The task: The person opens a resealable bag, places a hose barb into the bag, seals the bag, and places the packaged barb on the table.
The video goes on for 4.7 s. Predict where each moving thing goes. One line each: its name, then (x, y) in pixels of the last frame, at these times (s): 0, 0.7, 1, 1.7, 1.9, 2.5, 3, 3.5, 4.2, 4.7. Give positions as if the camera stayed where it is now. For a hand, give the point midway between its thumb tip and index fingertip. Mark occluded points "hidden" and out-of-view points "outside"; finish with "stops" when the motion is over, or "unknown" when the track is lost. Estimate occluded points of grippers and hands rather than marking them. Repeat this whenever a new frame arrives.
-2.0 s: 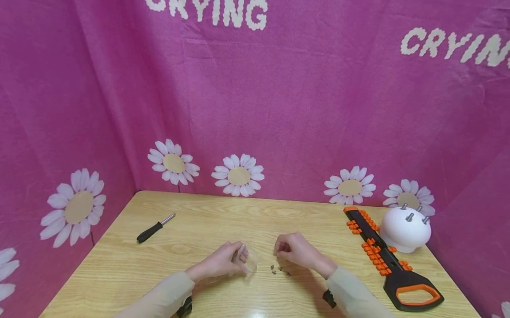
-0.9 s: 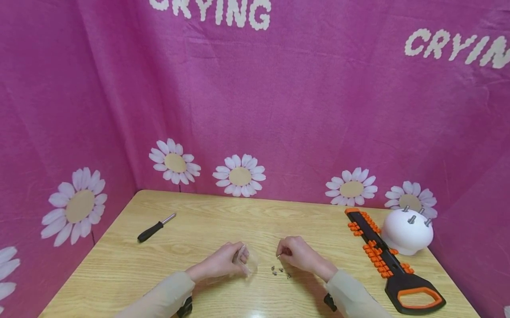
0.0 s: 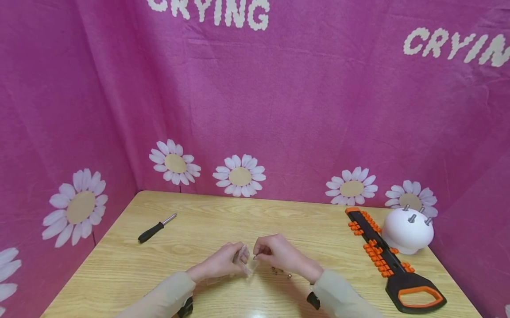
small metal hose barb: (289, 276) (289, 276) (289, 276) (288, 273) (285, 270) (267, 259) (253, 259) hidden hidden hidden
right hand: (259, 251) (279, 253) (285, 262) (289, 269) (287, 265) (270, 254) (256, 252) (269, 253) (282, 264) (282, 263)

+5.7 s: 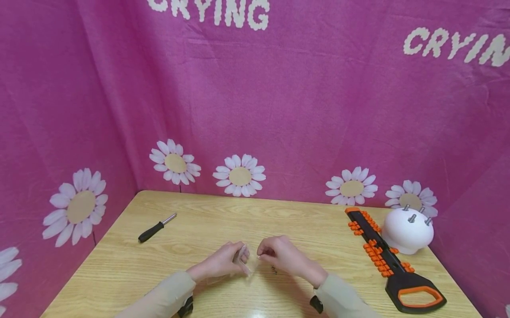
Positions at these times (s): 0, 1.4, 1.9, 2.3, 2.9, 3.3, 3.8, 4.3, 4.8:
small metal hose barb: (273, 268) (272, 267) (272, 264) (265, 258) (253, 257) hidden hidden hidden hidden
right hand: (262, 252) (275, 261) (274, 259) (270, 252) (257, 251) (266, 252) (274, 266) (275, 268) (275, 263)

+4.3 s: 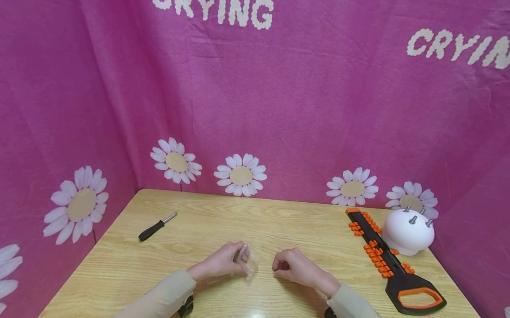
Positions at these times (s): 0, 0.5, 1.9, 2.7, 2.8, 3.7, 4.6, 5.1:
clear resealable plastic bag: (247, 264) (247, 263) (247, 264) (247, 264) (247, 264) (247, 264) (244, 265) (237, 271)
small metal hose barb: (275, 272) (273, 270) (270, 271) (264, 257) (260, 257) hidden hidden hidden
left hand: (252, 260) (251, 261) (251, 261) (252, 261) (252, 260) (251, 261) (252, 259) (250, 250)
right hand: (276, 268) (276, 263) (273, 265) (267, 252) (265, 251) (264, 258) stops

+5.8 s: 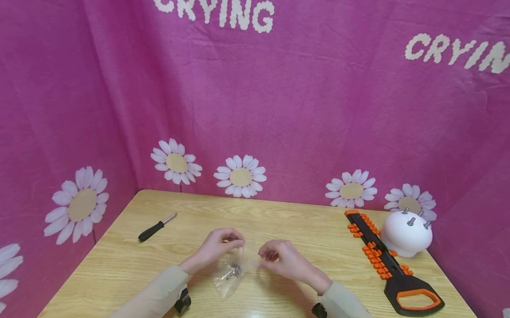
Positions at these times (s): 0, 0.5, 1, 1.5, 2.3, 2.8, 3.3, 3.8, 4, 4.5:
clear resealable plastic bag: (236, 271) (245, 266) (256, 257) (258, 253) stops
left hand: (248, 238) (246, 233) (247, 230) (248, 229) (250, 229) stops
right hand: (263, 256) (271, 243) (276, 230) (280, 231) (276, 233) (272, 232) (269, 231) (266, 231) (265, 231) (261, 231)

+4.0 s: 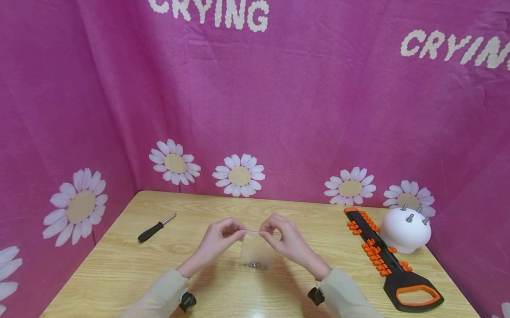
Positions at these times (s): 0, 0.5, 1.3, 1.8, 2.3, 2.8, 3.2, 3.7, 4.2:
clear resealable plastic bag: (257, 251) (256, 251) (257, 252) (257, 251) (257, 251) (256, 251) (257, 251) (257, 251) (243, 253)
left hand: (250, 228) (251, 228) (253, 230) (252, 228) (251, 230) (248, 230) (248, 229) (247, 228) (233, 228)
right hand: (263, 229) (260, 230) (260, 231) (259, 231) (265, 234) (272, 234) (274, 233) (277, 232) (264, 234)

